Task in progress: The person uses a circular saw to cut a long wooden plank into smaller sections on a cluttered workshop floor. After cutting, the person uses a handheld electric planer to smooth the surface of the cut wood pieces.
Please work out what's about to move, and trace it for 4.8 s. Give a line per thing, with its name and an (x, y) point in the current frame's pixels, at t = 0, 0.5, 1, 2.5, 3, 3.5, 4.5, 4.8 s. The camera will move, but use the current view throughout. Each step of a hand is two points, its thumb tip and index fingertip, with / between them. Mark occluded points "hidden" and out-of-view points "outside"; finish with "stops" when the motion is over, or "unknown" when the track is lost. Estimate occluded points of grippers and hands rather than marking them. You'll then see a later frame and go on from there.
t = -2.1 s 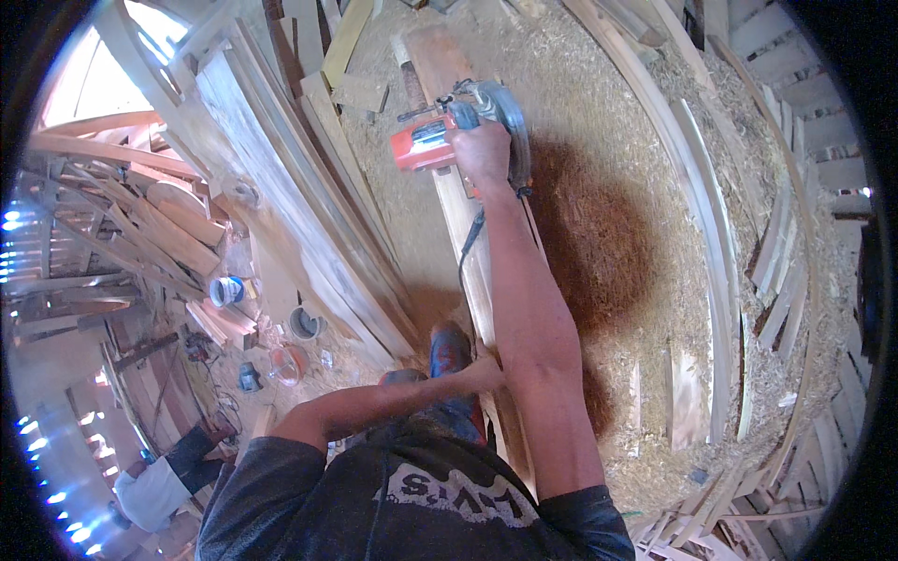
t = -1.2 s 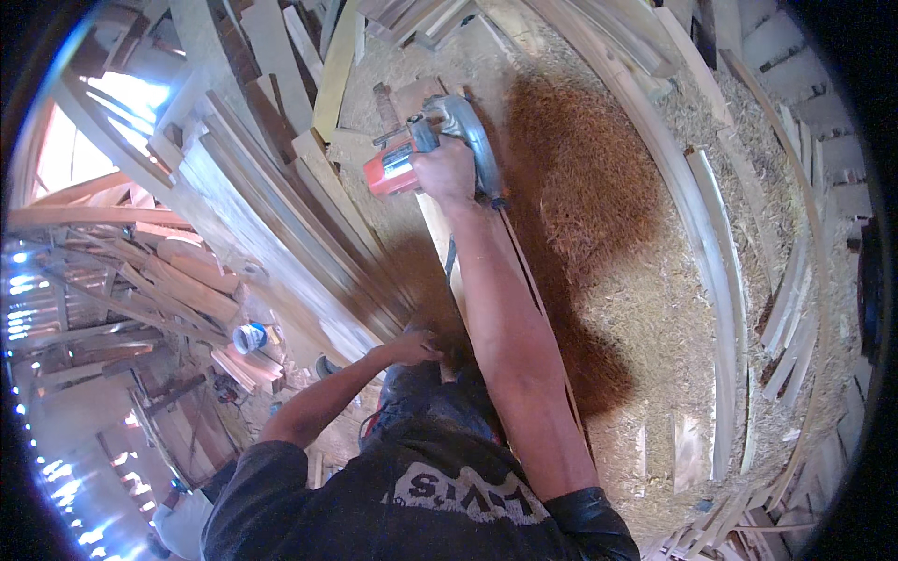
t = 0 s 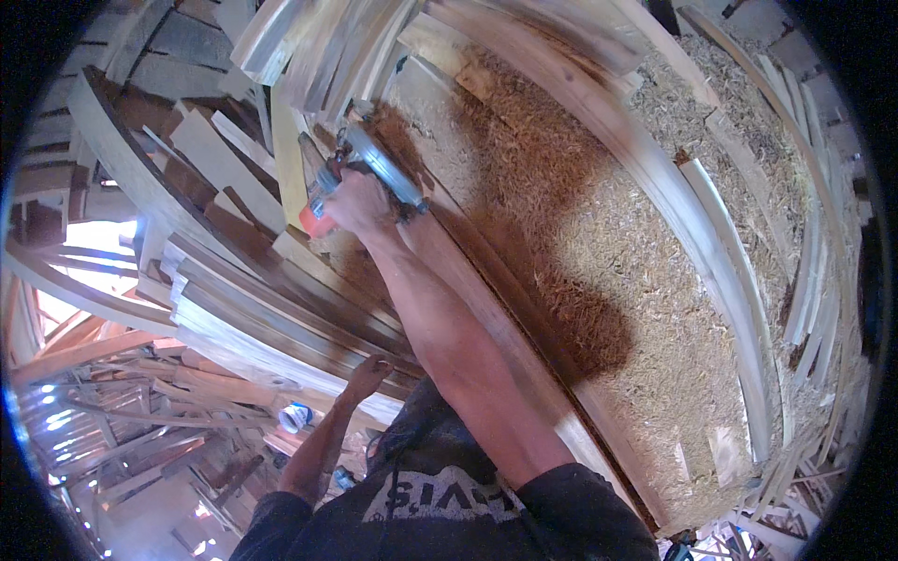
red and silver circular saw: (358, 180) (439, 274) outside (480, 538) (523, 543) (613, 503) (618, 487) (618, 487)
long reddish-brown wooden plank: (484, 311) (484, 311) (517, 324) (606, 370) (634, 353) (694, 360) (736, 380) (621, 445)
left hand: (392, 368)/(383, 355) (373, 397)/(370, 389) (567, 338)/(575, 321) (641, 444)/(649, 436) (672, 480)/(679, 469) (687, 440)/(687, 417) (683, 460)/(692, 440) (678, 482)/(693, 461)
right hand: (335, 199)/(339, 184) (452, 347)/(466, 319) outside (473, 551)/(473, 553) (518, 558)/(519, 550) (617, 489)/(617, 487) (601, 476)/(602, 475) (590, 490)/(587, 488)

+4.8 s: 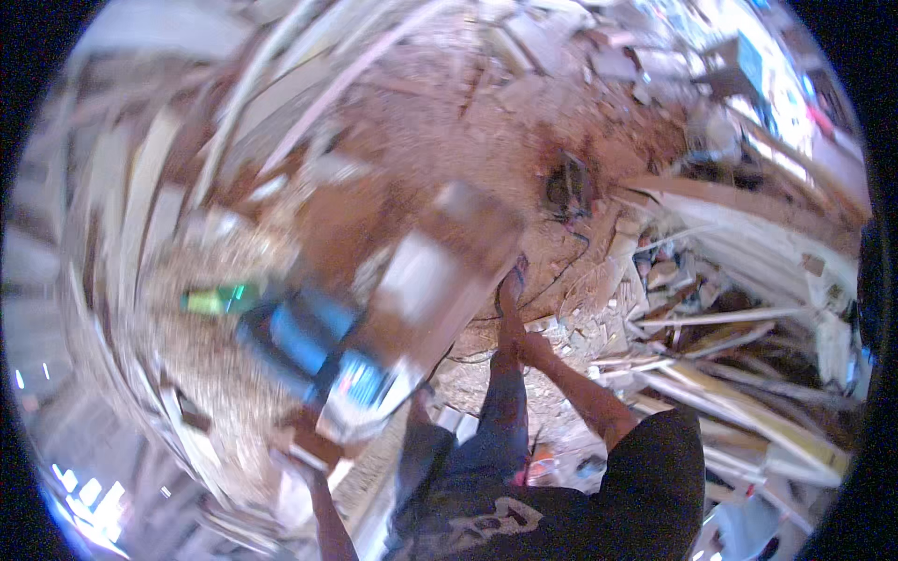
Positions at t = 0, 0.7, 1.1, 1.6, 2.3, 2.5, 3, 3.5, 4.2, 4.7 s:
long reddish-brown wooden plank: (334, 470) (302, 505) (300, 523) (308, 531) outside outside outside outside (330, 521) (326, 524)
blue electric planer: (309, 344) (309, 344) (309, 344) (309, 344) (309, 344) (309, 344) (367, 278) (363, 297) (326, 287) (319, 323)
left hand: (303, 427)/(276, 419) (298, 487)/(318, 507) (300, 501)/(318, 507) (298, 515)/(309, 518) (355, 536)/(321, 509) outside outside (343, 551)/(303, 533) (374, 497)/(347, 463) (376, 493)/(352, 467)
right hand: (513, 346)/(520, 341) (333, 454)/(323, 423) (359, 470)/(326, 445) (341, 493)/(317, 479) (338, 556)/(300, 543) (243, 545)/(199, 519) (314, 244)/(319, 217) (311, 281)/(326, 273) (287, 260)/(294, 257) (286, 293)/(295, 284)

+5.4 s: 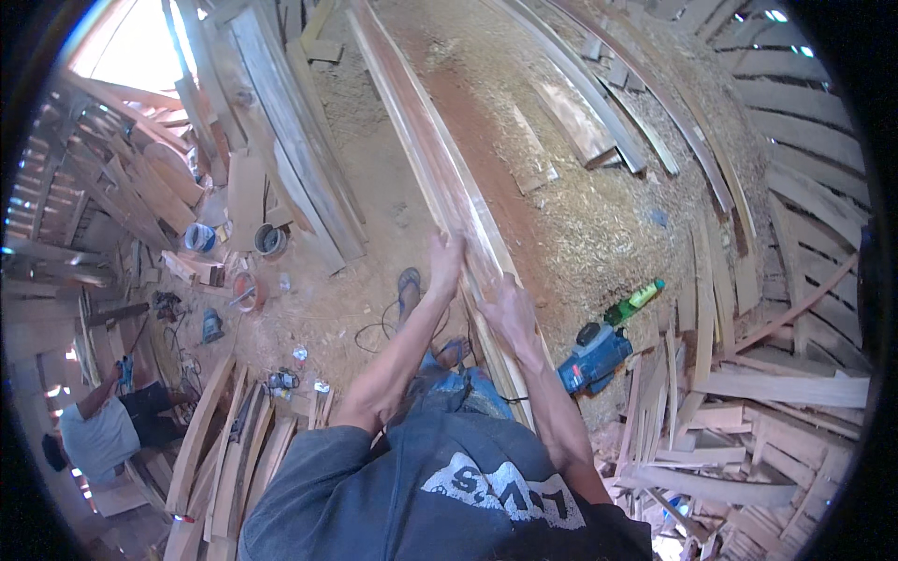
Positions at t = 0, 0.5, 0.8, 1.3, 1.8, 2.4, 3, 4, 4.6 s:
long reddish-brown wooden plank: (432, 161) (458, 219) (458, 219) (458, 219) (458, 219) (458, 219) (458, 219) (458, 219) (394, 81)
blue electric planer: (595, 359) (595, 359) (595, 369) (541, 370) (507, 337) (483, 287) (442, 207) (391, 65) (367, 28)
left hand: (472, 230)/(442, 222) (478, 365)/(463, 324) (366, 341)/(359, 338) (376, 360)/(371, 358) (403, 351)/(396, 346) (487, 377)/(490, 362) (472, 307)/(458, 310) (403, 167)/(395, 175) (420, 97)/(393, 100)
right hand: (486, 300)/(507, 282) (603, 349)/(603, 353) (612, 361)/(609, 357) (551, 385)/(560, 379) (514, 347)/(523, 340) (490, 283)/(502, 281) (443, 191)/(447, 196) (402, 59)/(407, 66) (372, 26)/(377, 29)

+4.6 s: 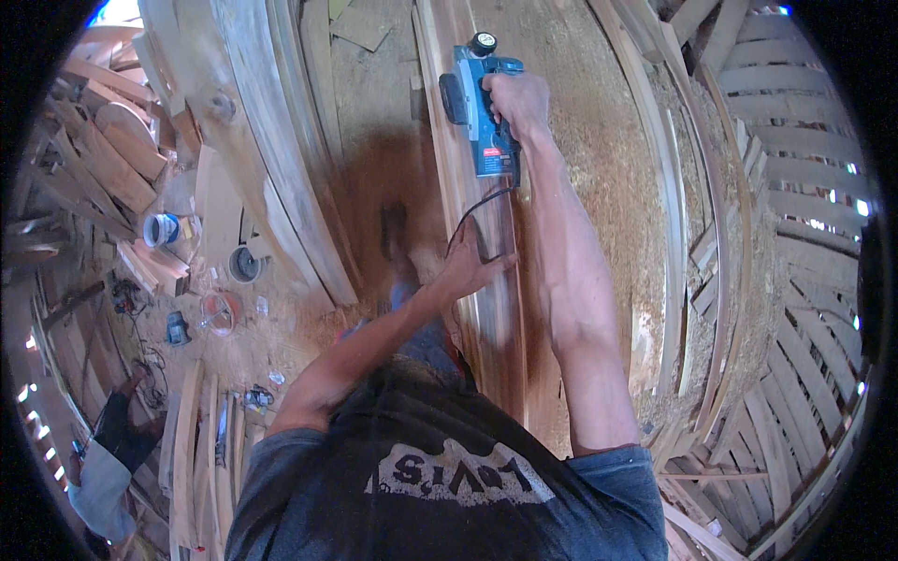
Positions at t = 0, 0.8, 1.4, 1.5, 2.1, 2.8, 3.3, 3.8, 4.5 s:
long reddish-brown wooden plank: (491, 231) (476, 141) (475, 243) (475, 243) (475, 243) (475, 243) (475, 243) (475, 243) (500, 393)
blue electric planer: (484, 108) outside (490, 57) (515, 134) (530, 476) (510, 504) (514, 493) (514, 452) (504, 333)
left hand: (512, 261)/(466, 216) (513, 269)/(461, 205) (421, 276)/(410, 251) (379, 288)/(364, 269) (374, 399)/(355, 380) (525, 501)/(480, 462) (531, 468)/(470, 421) (511, 423)/(445, 379) (510, 491)/(486, 446)
right hand: (486, 86)/(493, 101) outside (500, 43)/(505, 52) (521, 127)/(525, 132) (530, 495)/(535, 491) (508, 520)/(516, 512) (516, 500)/(519, 493) (520, 449)/(519, 441) (515, 313)/(510, 319)

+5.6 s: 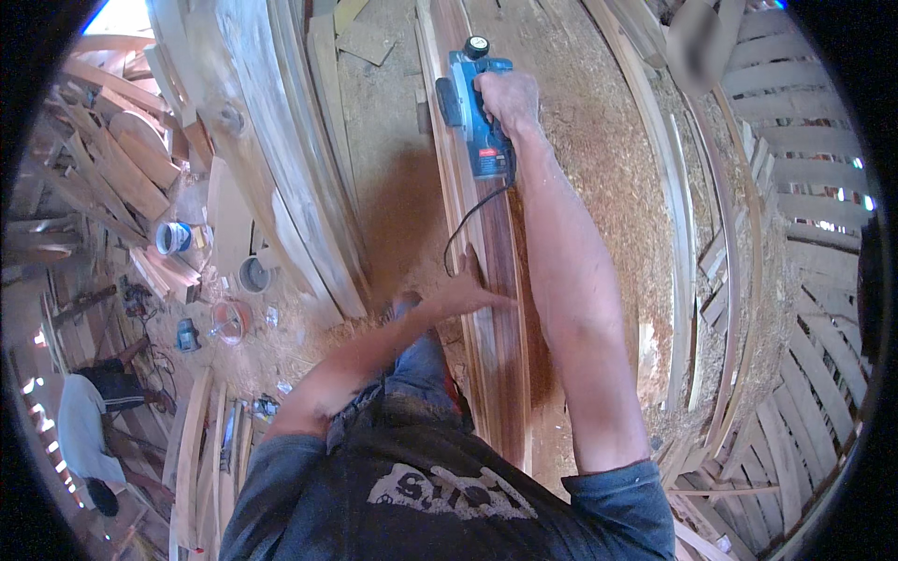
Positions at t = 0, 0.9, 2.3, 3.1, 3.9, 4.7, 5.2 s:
long reddish-brown wooden plank: (491, 231) (472, 134) (475, 343) (464, 335) (467, 267) (687, 214) (677, 205)
blue electric planer: (478, 109) (450, 1) outside (541, 526) (551, 520) stops
left hand: (513, 306)/(461, 243) (446, 236)/(434, 228) (493, 372)/(477, 339) (509, 348)/(483, 354) (466, 214)/(447, 188) (706, 161)/(690, 149) (664, 142)/(645, 105)
right hand: (483, 84)/(487, 100) outside outside (557, 521)/(553, 521) (541, 450)/(546, 452) (660, 455)/(656, 454) (689, 442)/(684, 440)

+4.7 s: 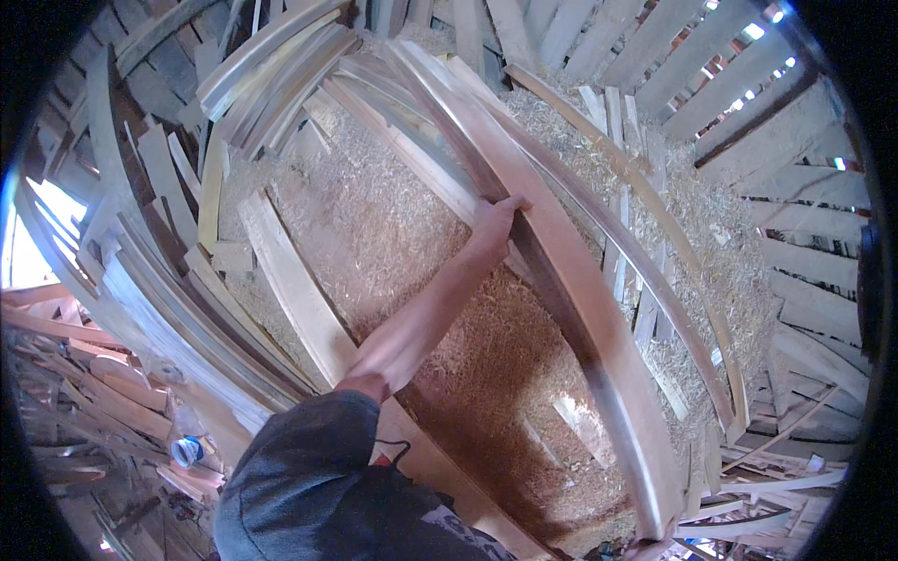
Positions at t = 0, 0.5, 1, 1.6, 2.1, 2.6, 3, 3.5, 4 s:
long reddish-brown wooden plank: (554, 252) (568, 222) (566, 219) (597, 264) (593, 235) (603, 170) (599, 178) (574, 131) (574, 131)
left hand: (525, 201)/(510, 194) (468, 222)/(434, 196) (359, 350)/(324, 332) (337, 400)/(313, 382) (299, 486)/(287, 476) (303, 330)/(283, 312) (323, 438)/(306, 433) (379, 523)/(374, 524) (232, 389)/(207, 394)
right hand: (656, 483)/(659, 476) (702, 434)/(699, 431) (646, 417)/(659, 407) (682, 434)/(675, 433) (711, 400)/(698, 396) (755, 299)/(766, 285) (695, 301)/(712, 280) (475, 463)/(483, 437) (422, 495)/(448, 470)

